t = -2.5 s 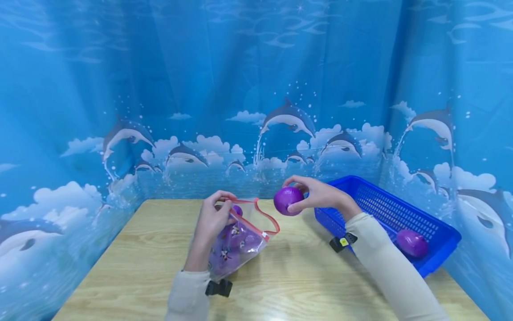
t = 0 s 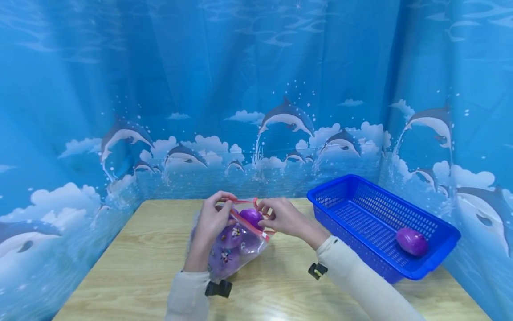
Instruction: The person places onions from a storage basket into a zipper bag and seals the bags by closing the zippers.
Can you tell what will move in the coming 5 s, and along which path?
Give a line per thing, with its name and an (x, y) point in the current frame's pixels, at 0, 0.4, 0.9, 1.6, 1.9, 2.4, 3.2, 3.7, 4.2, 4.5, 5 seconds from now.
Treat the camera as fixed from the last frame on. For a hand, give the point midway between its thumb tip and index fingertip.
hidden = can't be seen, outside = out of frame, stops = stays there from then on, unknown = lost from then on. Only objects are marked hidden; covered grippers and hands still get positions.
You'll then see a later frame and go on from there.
purple onion: (251, 220) (246, 223) (237, 232) hidden hidden hidden hidden hidden hidden hidden hidden
purple onion: (411, 241) (411, 241) (411, 241) (411, 241) (411, 241) (411, 241) (411, 241) (411, 241) (403, 241) (395, 241) (393, 241)
right hand: (256, 219) (251, 221) (250, 225) (249, 225) (261, 218) (293, 207) (359, 215) (391, 223) (400, 228) (388, 230) (383, 232)

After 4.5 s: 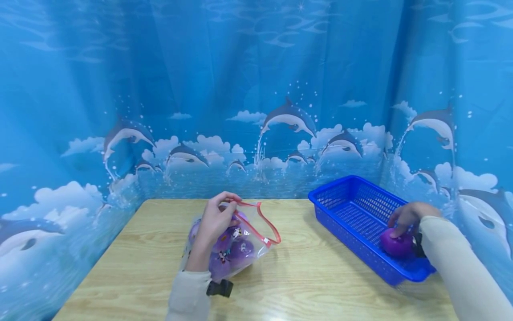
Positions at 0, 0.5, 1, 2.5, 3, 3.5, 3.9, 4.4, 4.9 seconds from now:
purple onion: (397, 243) (394, 243) (393, 242) (375, 216) (365, 211) (354, 208) (345, 206) (333, 205) (323, 203)
right hand: (389, 231) (385, 233) (382, 232) (365, 211) (354, 205) (343, 203) (334, 203) (323, 202) (315, 200)

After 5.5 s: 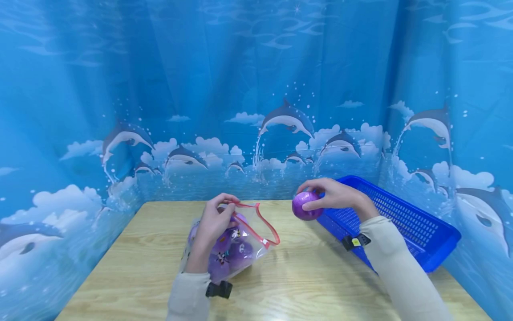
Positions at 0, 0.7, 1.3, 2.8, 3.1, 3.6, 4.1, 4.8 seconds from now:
purple onion: (307, 206) (289, 213) (275, 218) (260, 234) (259, 235) (255, 234) (254, 237) (268, 239)
right hand: (300, 202) (282, 208) (268, 214) (258, 230) (259, 229) (257, 231) (259, 232) (267, 215)

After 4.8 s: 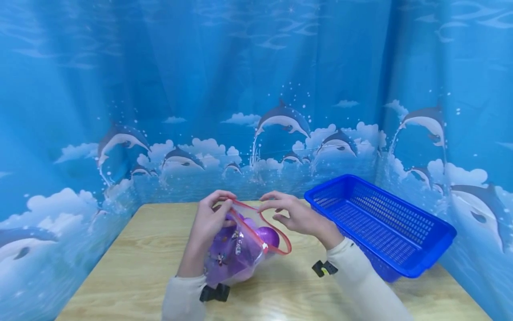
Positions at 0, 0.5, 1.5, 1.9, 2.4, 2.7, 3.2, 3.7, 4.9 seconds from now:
clear zipper bag with red seal: (239, 245) (244, 243) (263, 232) (262, 226) (263, 229) (262, 230) stops
left hand: (233, 199) (235, 195) (229, 205) (222, 198) (219, 195) (215, 196) (215, 197) (214, 194) (210, 197)
right hand: (264, 216) (267, 212) (293, 187) (299, 185) (297, 187) (295, 184) (292, 183) (257, 179) (226, 196)

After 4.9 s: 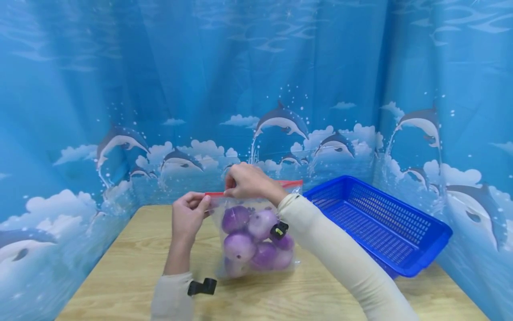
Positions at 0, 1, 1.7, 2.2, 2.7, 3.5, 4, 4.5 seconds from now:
clear zipper bag with red seal: (257, 232) (256, 231) (249, 231) (247, 230) (245, 230) (247, 229) (249, 224) (251, 222)
left hand: (209, 197) (206, 196) (196, 197) (194, 196) (191, 197) (194, 197) (214, 206) (221, 210)
right hand: (225, 197) (230, 197) (252, 191) (268, 189) (284, 186) (285, 186) (283, 186) (273, 195)

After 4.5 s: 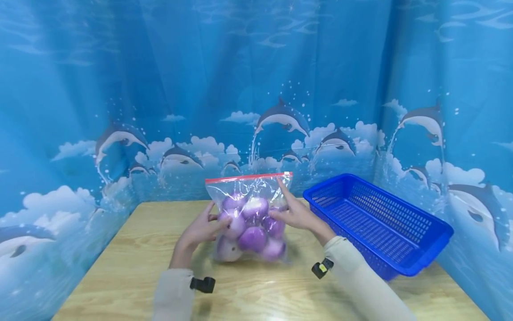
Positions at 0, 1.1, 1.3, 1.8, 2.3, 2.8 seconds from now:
right hand: (273, 193) (269, 220) stops

